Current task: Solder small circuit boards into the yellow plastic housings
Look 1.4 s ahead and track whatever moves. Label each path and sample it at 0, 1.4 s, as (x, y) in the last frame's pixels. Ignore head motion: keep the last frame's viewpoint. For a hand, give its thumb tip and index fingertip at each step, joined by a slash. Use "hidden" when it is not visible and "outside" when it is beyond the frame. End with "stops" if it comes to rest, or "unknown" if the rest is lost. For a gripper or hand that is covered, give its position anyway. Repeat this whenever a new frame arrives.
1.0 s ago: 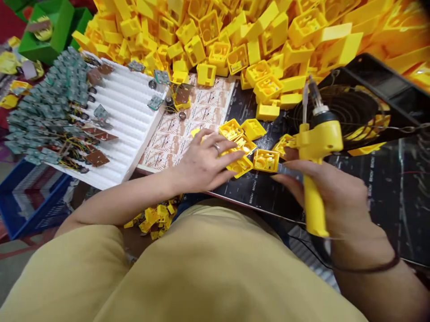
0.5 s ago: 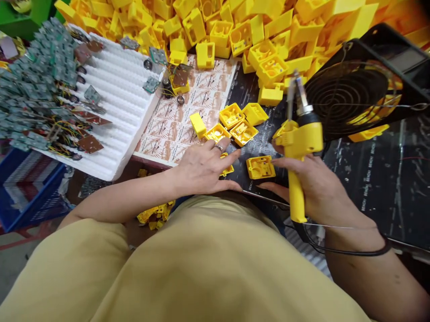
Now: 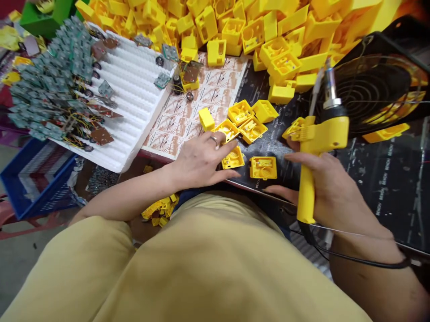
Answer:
yellow soldering gun: (321, 139) (313, 78)
yellow plastic housing: (206, 119) (231, 123)
yellow plastic housing: (253, 130) (263, 119)
left hand: (235, 169)/(230, 140) (231, 135)/(238, 112)
right hand: (265, 184)/(278, 157) (260, 130)/(273, 108)

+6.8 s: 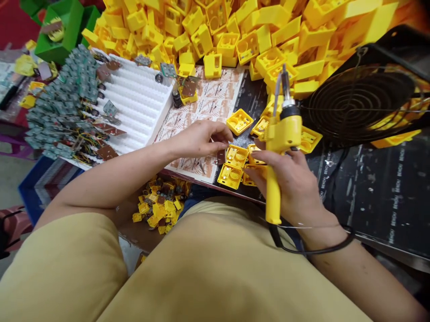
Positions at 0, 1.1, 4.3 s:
yellow soldering gun: (282, 136) (275, 126) (271, 115)
left hand: (225, 147)/(231, 145) (234, 141)/(234, 144) (217, 137)/(214, 137)
right hand: (249, 166)/(251, 156) (242, 160)/(246, 142) (236, 158)/(240, 145)

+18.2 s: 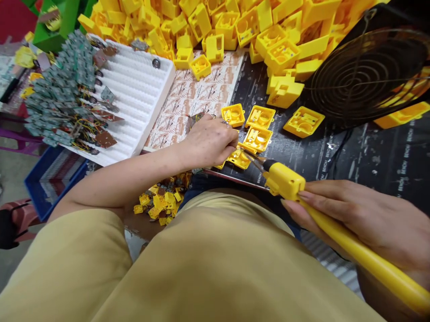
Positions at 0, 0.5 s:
yellow soldering gun: (286, 182) (295, 185)
right hand: (296, 204)/(298, 202) (292, 202)/(296, 189)

